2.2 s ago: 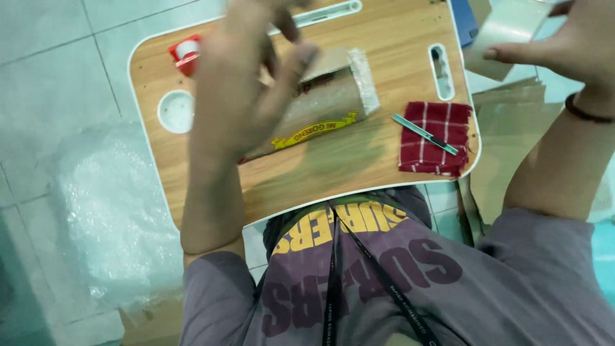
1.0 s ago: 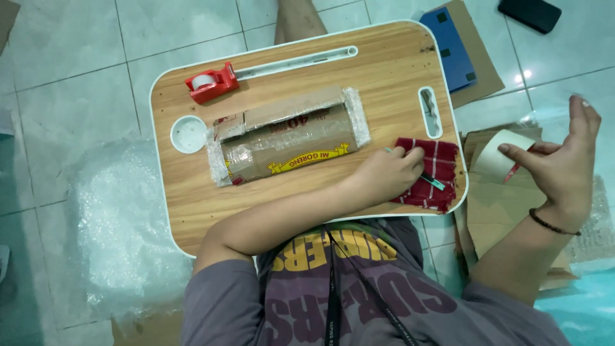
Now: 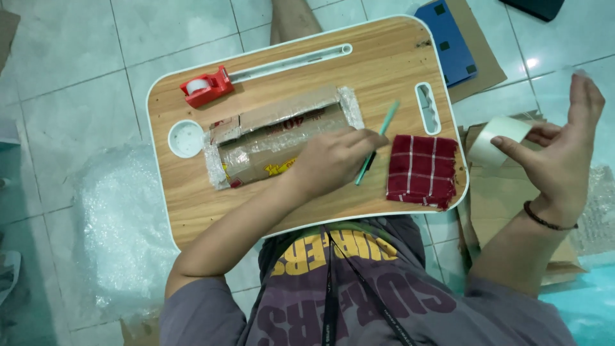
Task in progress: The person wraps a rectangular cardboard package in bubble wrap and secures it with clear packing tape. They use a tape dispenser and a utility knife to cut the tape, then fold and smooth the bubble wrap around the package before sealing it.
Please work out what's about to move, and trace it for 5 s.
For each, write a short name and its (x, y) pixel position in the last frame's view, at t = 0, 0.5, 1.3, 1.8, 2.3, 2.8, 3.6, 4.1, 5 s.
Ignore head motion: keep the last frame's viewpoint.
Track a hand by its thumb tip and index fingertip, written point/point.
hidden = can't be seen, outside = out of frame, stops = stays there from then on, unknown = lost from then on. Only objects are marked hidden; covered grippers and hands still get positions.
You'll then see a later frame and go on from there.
clear packing tape roll: (500, 142) (417, 121) (399, 122) (403, 124) (410, 121) (399, 125) (422, 89) (408, 86) (408, 86)
teal utility knife: (377, 144) (338, 104) (368, 105) (380, 110) (397, 104) (343, 97) (345, 169) (342, 181) (342, 181)
strip of clear tape: hidden hidden hidden hidden hidden hidden (395, 49) (380, 49) (331, 49)
left hand: (366, 149)/(382, 139) (325, 124)/(334, 105) (348, 116)/(349, 98) (367, 123)/(377, 98) (375, 113)/(382, 96) (329, 109)/(326, 106) (327, 173)/(331, 162) (337, 170)/(332, 153) (335, 72)/(321, 42)
right hand: (489, 143)/(575, 78) (412, 129)/(434, 34) (396, 138)/(409, 43) (393, 141)/(401, 49) (398, 133)/(399, 48) (394, 145)/(404, 47) (412, 101)/(421, 49) (389, 69)/(373, 31) (353, 107)/(351, 37)

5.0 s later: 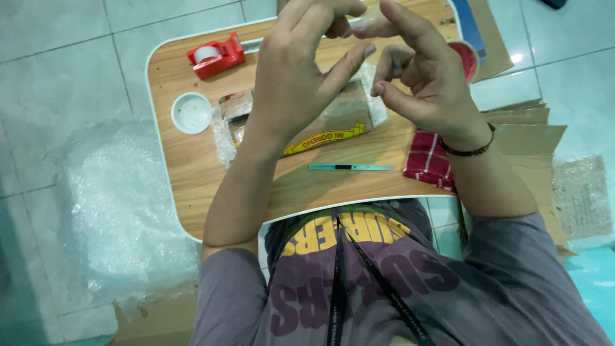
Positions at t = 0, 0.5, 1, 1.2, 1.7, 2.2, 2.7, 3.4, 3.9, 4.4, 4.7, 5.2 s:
strip of clear tape: (363, 21) (372, 38) (362, 32) (343, 41) (313, 86) (320, 93) (324, 100) (309, 66) (311, 88) (316, 79) (309, 76) (302, 85)
left hand: (367, 47)/(358, 11) (362, 36)/(356, 30) (343, 34)/(334, 25) (321, 51)/(312, 46) (289, 90)/(286, 86) (294, 94)/(291, 93) (296, 100)/(293, 99) (272, 63)/(267, 62) (280, 74)/(265, 48) (303, 87)/(299, 85) (296, 82)/(281, 85) (281, 86)/(277, 86)
right hand: (376, 88)/(387, 8) (369, 102)/outside (382, 63)/outside (378, 50)/(398, 6) (337, 81)/(336, 46) (354, 93)/(348, 61) (356, 95)/(356, 69) (327, 93)/(356, 76) (326, 83)/(334, 87) (322, 74)/(327, 66) (320, 67)/(321, 60) (316, 73)/(318, 72)

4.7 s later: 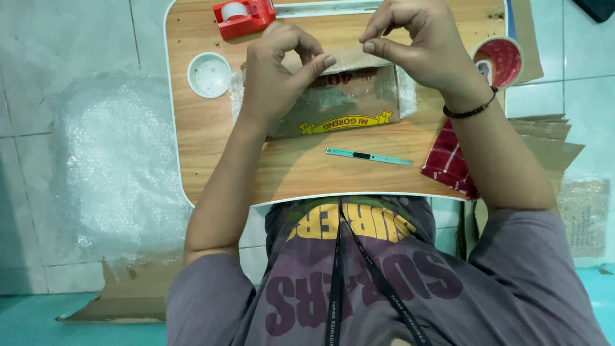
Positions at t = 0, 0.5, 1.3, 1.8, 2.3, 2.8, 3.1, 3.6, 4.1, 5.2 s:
cardboard and bubble wrap package: (325, 94) (327, 97) (328, 97) (327, 95) (327, 95) (328, 94) (328, 94) (328, 96) (323, 99) (355, 126)
teal utility knife: (369, 157) (369, 157) (369, 157) (369, 157) (369, 157) (369, 157) (369, 157) (369, 157) (376, 159) (206, 103)
strip of clear tape: (346, 56) (334, 64) (336, 64) (337, 65) (336, 70) (336, 73) (337, 73) (341, 81) (334, 91) (362, 132)
left hand: (336, 61)/(318, 61) (314, 61)/(311, 61) (317, 59)/(314, 56) (316, 61)/(313, 61) (316, 74)/(314, 72) (317, 81)/(314, 75) (316, 85)/(314, 77) (321, 97)/(311, 80) (361, 162)/(360, 151) (212, 126)/(192, 114)
right hand: (362, 48)/(365, 40) (352, 53)/(356, 52) (353, 54)/(356, 56) (355, 58)/(357, 60) (356, 71)/(356, 70) (359, 82)/(357, 72) (360, 82)/(358, 72) (367, 89)/(365, 67) (386, 76)/(366, 72) (415, 136)/(398, 125)

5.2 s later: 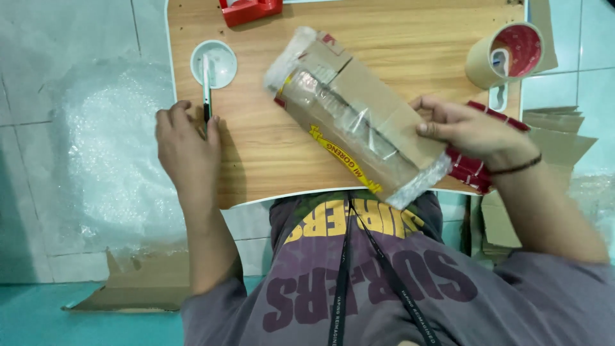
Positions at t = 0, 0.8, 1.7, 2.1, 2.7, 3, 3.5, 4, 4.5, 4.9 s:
cardboard and bubble wrap package: (357, 119) (346, 89) (337, 84) (334, 85) (334, 85) (334, 84) (343, 77) (336, 78) (336, 73) (352, 86)
strip of clear tape: (365, 125) hidden (358, 78) (358, 79) (351, 81) (351, 84) (339, 88) (349, 88) (355, 98) (368, 118)
left hand: (213, 119)/(193, 107) (308, 105)/(288, 82) (350, 83)/(352, 78) (349, 86)/(350, 84) (340, 91)/(338, 85) (340, 91)/(341, 86) (321, 89)/(327, 84) (339, 87)/(346, 80) (355, 108)/(359, 59) (332, 156)/(323, 107)
right hand: (419, 129)/(402, 118) (371, 137)/(364, 124) (369, 77)/(368, 74) (372, 78)/(366, 74) (362, 74)/(365, 73) (362, 78)/(363, 73) (354, 90)/(352, 82) (355, 120)/(352, 90) (362, 107)/(359, 101) (378, 120)/(373, 115)

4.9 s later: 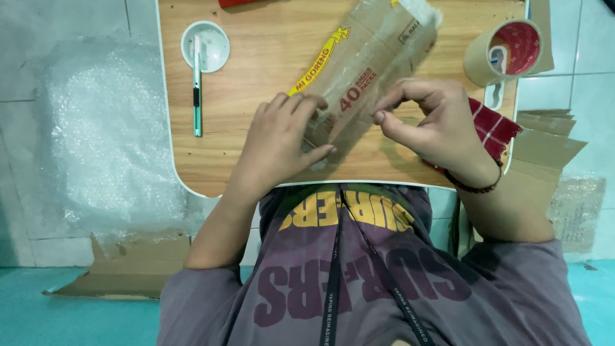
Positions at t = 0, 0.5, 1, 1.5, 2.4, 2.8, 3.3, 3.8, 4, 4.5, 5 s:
cardboard and bubble wrap package: (354, 82) (344, 57) (344, 58) (344, 55) (348, 58) stops
strip of clear tape: (369, 115) (381, 74) (350, 85) (348, 78) (341, 77) stops
left hand: (329, 153)/(323, 102) (287, 100)/(289, 81) (333, 109)/(324, 74) (324, 90)/(324, 85) (312, 86)/(309, 83) (310, 86)/(305, 63) (310, 83)/(304, 59) (309, 81)/(304, 57) (308, 77)/(303, 54) (307, 78)/(296, 53) (325, 88)/(311, 84)
right hand: (379, 118)/(374, 113) (403, 86)/(392, 78) (379, 97)/(373, 89) (374, 95)/(370, 70) (373, 78)/(374, 73) (368, 75)/(373, 73) (368, 73)/(373, 72) (367, 73)/(371, 71) (367, 72)/(371, 70) (370, 71)/(375, 51) (363, 80)/(369, 50)

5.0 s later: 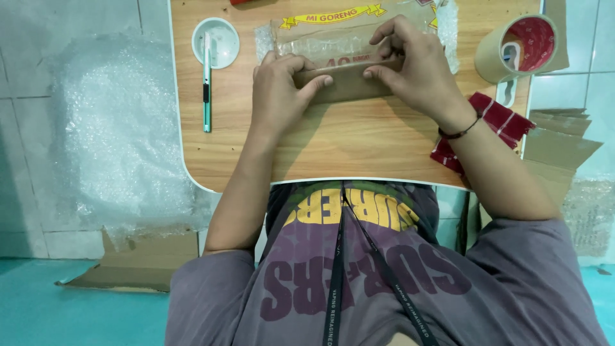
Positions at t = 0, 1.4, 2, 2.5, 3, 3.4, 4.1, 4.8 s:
cardboard and bubble wrap package: (354, 52) (350, 53) (348, 57) stops
strip of clear tape: (346, 68) (341, 72) (337, 63) stops
left hand: (330, 82)/(315, 78) (334, 84)/(314, 74) (331, 80)/(308, 76) (329, 80)/(304, 74) (330, 81)/(307, 76) (327, 72)/(309, 68) (325, 65)/(309, 61) (331, 68)/(314, 59)
right hand: (368, 74)/(374, 43) (354, 80)/(375, 71) (347, 77)/(364, 62) (345, 78)/(365, 61) (348, 78)/(361, 64) (345, 79)/(355, 63) stops

